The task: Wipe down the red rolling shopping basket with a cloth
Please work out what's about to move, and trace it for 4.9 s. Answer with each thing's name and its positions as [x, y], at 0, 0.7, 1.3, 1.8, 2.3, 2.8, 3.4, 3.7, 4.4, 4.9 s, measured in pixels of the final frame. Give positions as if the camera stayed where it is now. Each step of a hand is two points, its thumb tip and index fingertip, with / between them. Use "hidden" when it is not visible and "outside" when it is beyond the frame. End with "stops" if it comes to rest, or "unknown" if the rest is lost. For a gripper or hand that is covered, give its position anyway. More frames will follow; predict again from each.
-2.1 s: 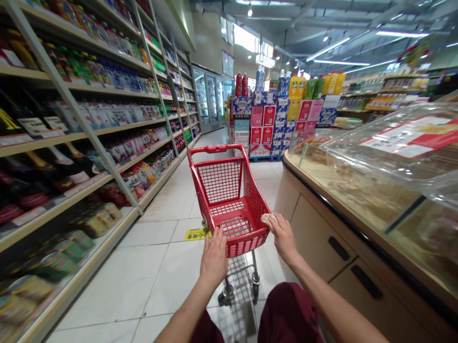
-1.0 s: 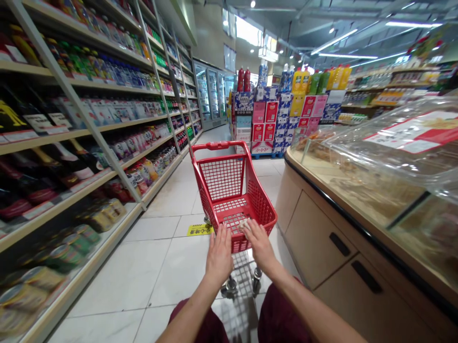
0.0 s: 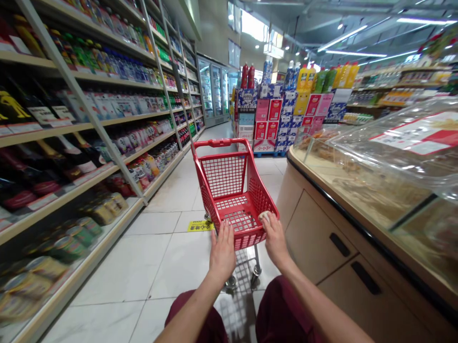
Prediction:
small whitish cloth: [263, 216] [267, 216] [251, 220] [250, 220] [271, 213] [264, 216] [246, 223] [272, 214] [245, 224] [247, 222]
right hand: [263, 231]/[256, 219] [266, 229]/[257, 218] [260, 232]/[252, 221] [260, 232]/[251, 222] [270, 227]/[262, 216] [266, 229]/[258, 218] [245, 238]/[238, 227] [274, 225]/[266, 214] [255, 235]/[247, 225] [254, 236]/[246, 225]

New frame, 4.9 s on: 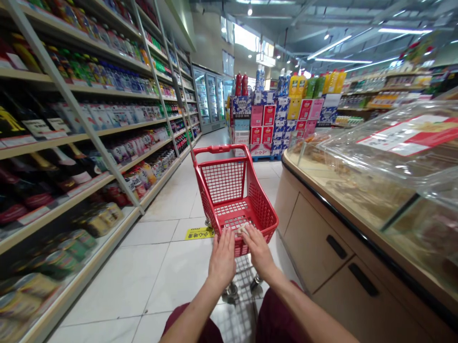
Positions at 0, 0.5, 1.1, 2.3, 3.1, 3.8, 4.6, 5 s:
red rolling shopping basket: [233, 203] [234, 202] [226, 204] [216, 211] [219, 213] [222, 212] stops
small whitish cloth: [244, 228] [269, 220] [274, 225] [260, 212] [267, 210] [286, 212] [288, 211] [292, 211]
right hand: [251, 242]/[243, 232] [276, 229]/[267, 219] [279, 242]/[272, 226] [268, 225]/[261, 213] [272, 223]/[264, 210] [280, 223]/[274, 209] [283, 224]/[276, 209] [287, 223]/[281, 210]

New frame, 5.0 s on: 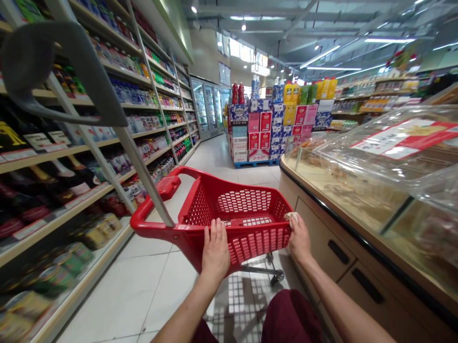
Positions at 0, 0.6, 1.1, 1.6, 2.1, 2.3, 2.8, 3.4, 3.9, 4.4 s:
small whitish cloth: [291, 216] [257, 218] [256, 217] [253, 217] [218, 217] [183, 211] [200, 213] [215, 214] [240, 216] [276, 214]
left hand: [226, 245]/[223, 224] [227, 246]/[224, 224] [212, 244]/[210, 221] [211, 250]/[208, 227] [172, 235]/[168, 215] [172, 237]/[172, 216] [175, 240]/[173, 216] [204, 235]/[204, 215] [218, 240]/[218, 219] [217, 244]/[217, 222]
right hand: [286, 229]/[280, 215] [270, 232]/[259, 219] [261, 232]/[251, 218] [254, 230]/[245, 217] [222, 230]/[214, 217] [186, 231]/[179, 218] [211, 230]/[202, 216] [216, 223]/[210, 211] [253, 227]/[243, 216] [282, 228]/[274, 215]

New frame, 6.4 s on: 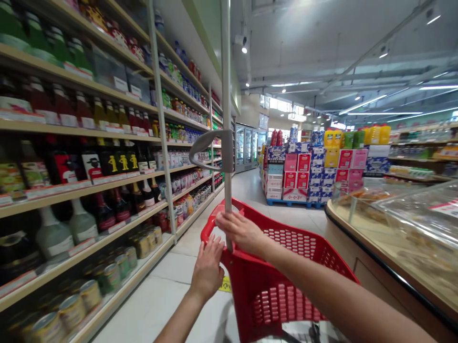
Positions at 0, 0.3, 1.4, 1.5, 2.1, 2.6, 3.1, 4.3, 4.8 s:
red rolling shopping basket: [272, 267] [272, 263] [277, 269] [275, 266] [278, 266] [277, 264] [272, 260] [267, 256] [265, 254]
small whitish cloth: [220, 218] [222, 216] [243, 290] [240, 255] [251, 287] [272, 290] [291, 268] [315, 290] [341, 280]
left hand: [215, 266]/[223, 244] [215, 267]/[225, 245] [215, 270]/[227, 246] [215, 270]/[226, 246] [214, 268]/[227, 246] [247, 275]/[253, 251] [257, 275]/[260, 255] [270, 277]/[271, 254] [269, 278]/[270, 257]
right hand: [226, 233]/[214, 225] [230, 227]/[217, 218] [246, 301]/[235, 289] [248, 279]/[240, 265] [251, 301]/[242, 288] [276, 304]/[265, 291] [301, 297]/[292, 278] [321, 303]/[311, 284] [346, 308]/[336, 286]

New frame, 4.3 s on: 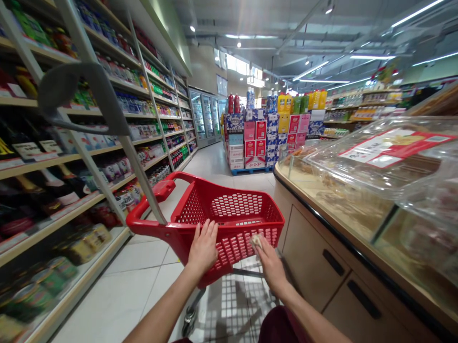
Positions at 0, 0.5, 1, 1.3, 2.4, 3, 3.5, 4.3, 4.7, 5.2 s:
small whitish cloth: [256, 241] [277, 227] [281, 247] [271, 228] [237, 235] [219, 249] [194, 245] [147, 223] [122, 154] [132, 183]
left hand: [215, 244]/[217, 223] [214, 245]/[216, 226] [214, 248]/[217, 227] [214, 249]/[216, 227] [201, 251]/[202, 228] [191, 261]/[196, 237] [165, 271]/[169, 246] [131, 255]/[129, 229] [136, 247]/[140, 219] [138, 248]/[141, 220]
right hand: [261, 250]/[253, 238] [279, 246]/[273, 232] [284, 252]/[277, 241] [277, 249]/[271, 234] [246, 257]/[235, 246] [227, 261]/[213, 252] [203, 260]/[189, 250] [160, 248]/[145, 239] [147, 191]/[124, 182] [147, 199]/[123, 192]

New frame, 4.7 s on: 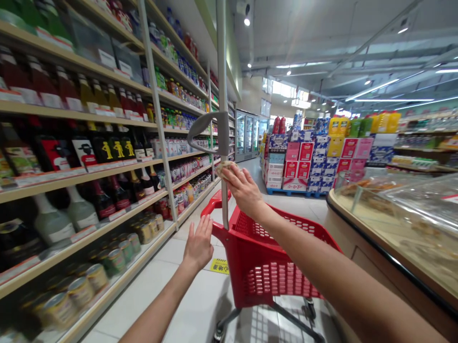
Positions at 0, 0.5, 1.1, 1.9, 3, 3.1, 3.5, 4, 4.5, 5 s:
small whitish cloth: [223, 169] [225, 192] [239, 228] [300, 244] [326, 254] [329, 255] [326, 255] [319, 253] [276, 245] [292, 246]
left hand: [209, 244]/[213, 221] [211, 246]/[215, 222] [227, 246]/[228, 224] [256, 258]/[258, 237] [265, 267]/[264, 242] [266, 267]/[265, 242] [266, 269]/[266, 244] [267, 270]/[267, 245] [236, 254]/[240, 232] [246, 258]/[248, 236]
right hand: [233, 200]/[220, 189] [232, 206]/[219, 197] [246, 241]/[237, 229] [301, 258]/[289, 241] unknown

